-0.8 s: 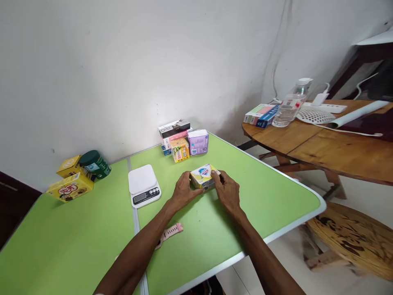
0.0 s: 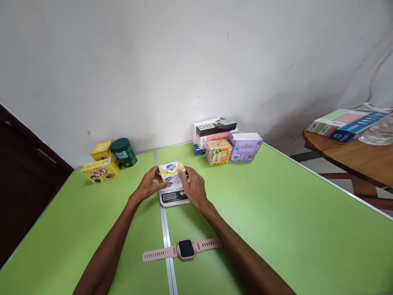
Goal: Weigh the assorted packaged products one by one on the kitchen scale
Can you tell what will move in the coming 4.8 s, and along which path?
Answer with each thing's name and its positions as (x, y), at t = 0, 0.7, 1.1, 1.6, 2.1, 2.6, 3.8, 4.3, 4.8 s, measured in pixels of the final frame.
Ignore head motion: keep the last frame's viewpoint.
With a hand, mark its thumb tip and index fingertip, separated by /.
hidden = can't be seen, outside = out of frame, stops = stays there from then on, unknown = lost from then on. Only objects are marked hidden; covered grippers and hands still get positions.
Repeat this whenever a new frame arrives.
yellow and white soap pack: (171, 173) (173, 173) (173, 173) (173, 172) (140, 171) (129, 171) (124, 168) stops
left hand: (169, 183)/(165, 172) (150, 178)/(148, 175) (170, 183)/(162, 168) (170, 186)/(165, 170) (137, 182)/(135, 169) (130, 183)/(119, 175) (130, 180)/(125, 176) (217, 158)/(206, 144) (215, 162)/(207, 151)
right hand: (180, 169)/(178, 169) (195, 171)/(191, 171) (183, 174)/(183, 163) (177, 180)/(177, 167) (147, 179)/(148, 168) (135, 177)/(136, 168) (243, 145)/(247, 140) (235, 155)/(231, 152) (226, 160)/(221, 157)

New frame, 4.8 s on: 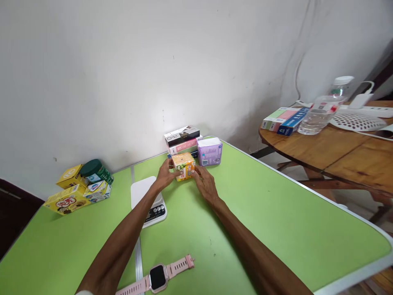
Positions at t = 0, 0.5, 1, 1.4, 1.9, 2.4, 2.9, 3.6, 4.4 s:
orange packet: (184, 166) (140, 186) (140, 188) (140, 188) (140, 188) (140, 188) (140, 188) (116, 189) (68, 215)
left hand: (183, 173)/(176, 162) (138, 194)/(134, 182) (114, 197)/(122, 188) (114, 202)/(122, 195) (118, 202)/(124, 195) (122, 202)/(125, 195) (137, 202)/(119, 190) (131, 193)/(105, 187) (81, 215)/(59, 217)
right hand: (191, 169)/(189, 166) (149, 194)/(147, 186) (164, 186)/(166, 180) (165, 190)/(168, 182) (166, 192)/(167, 184) (166, 192)/(165, 185) (158, 191)/(154, 180) (137, 203)/(126, 188) (85, 228)/(75, 214)

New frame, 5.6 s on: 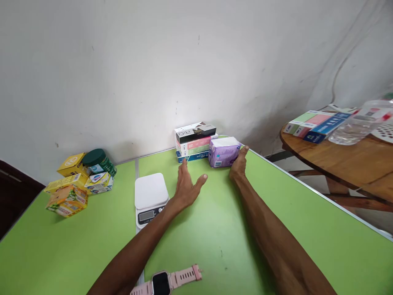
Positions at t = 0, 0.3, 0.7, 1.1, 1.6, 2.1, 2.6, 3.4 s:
purple and white soft pack: (225, 152) (214, 153) (194, 167) (141, 187) (143, 188) (143, 188) (122, 193) (89, 198)
left hand: (207, 175)/(186, 158) (223, 166)/(199, 150) (191, 181)/(178, 158) (142, 198)/(135, 185) (106, 197)/(115, 189) (117, 200)/(119, 189) (130, 212)/(121, 195) (96, 209)/(83, 203)
right hand: (246, 143)/(227, 150) (233, 150)/(219, 161) (206, 171)/(195, 172) (148, 192)/(148, 182) (183, 179)/(175, 175) (172, 184)/(171, 175) (131, 208)/(136, 181) (96, 216)/(101, 191)

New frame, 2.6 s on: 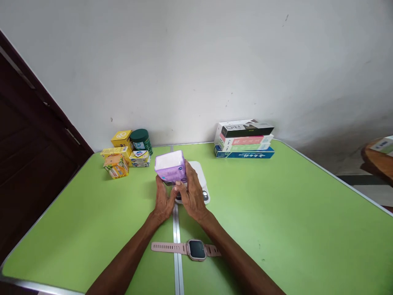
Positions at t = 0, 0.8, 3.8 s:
purple and white soft pack: (170, 167) (134, 167) (133, 165)
left hand: (175, 185)/(164, 171) (137, 177)/(127, 170) (265, 193)/(237, 146)
right hand: (179, 181)/(186, 160) (138, 183)/(144, 164) (367, 172)/(333, 164)

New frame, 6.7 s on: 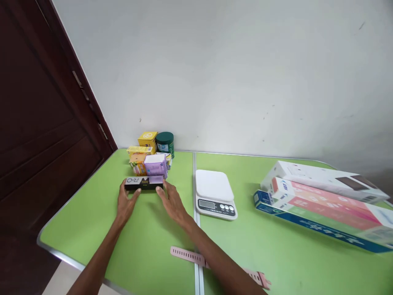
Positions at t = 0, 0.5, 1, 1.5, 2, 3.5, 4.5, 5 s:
pink toothpaste box: (329, 205) (329, 205) (329, 205) (335, 201) (266, 189) (214, 183) (141, 175) (138, 175)
left hand: (141, 187)/(129, 178) (135, 184)/(126, 175) (184, 189)/(166, 169) (315, 212)/(275, 178) (251, 206)/(225, 174) (188, 188)/(180, 177) (129, 178)/(123, 173) (130, 177)/(120, 172)
right hand: (159, 187)/(159, 176) (148, 187)/(151, 177) (312, 217)/(323, 197) outside (318, 221)/(320, 201) (260, 195)/(249, 188) (156, 178)/(157, 170) (149, 182)/(153, 172)

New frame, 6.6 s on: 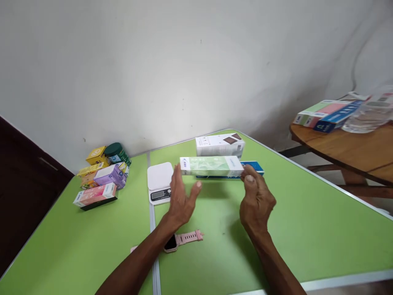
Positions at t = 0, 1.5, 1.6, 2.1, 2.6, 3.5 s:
light green toothpaste box: (211, 166) (157, 176) (157, 176) (131, 175) (85, 194) (83, 192)
left hand: (198, 182)/(179, 164) (132, 189)/(129, 182) (135, 191)/(130, 180) (118, 195)/(109, 183) (78, 200)/(70, 201) (184, 190)/(166, 170)
right hand: (248, 176)/(243, 165) (183, 175)/(182, 171) (179, 177)/(179, 170) (153, 184)/(157, 171) (98, 196)/(103, 184) (261, 165)/(266, 160)

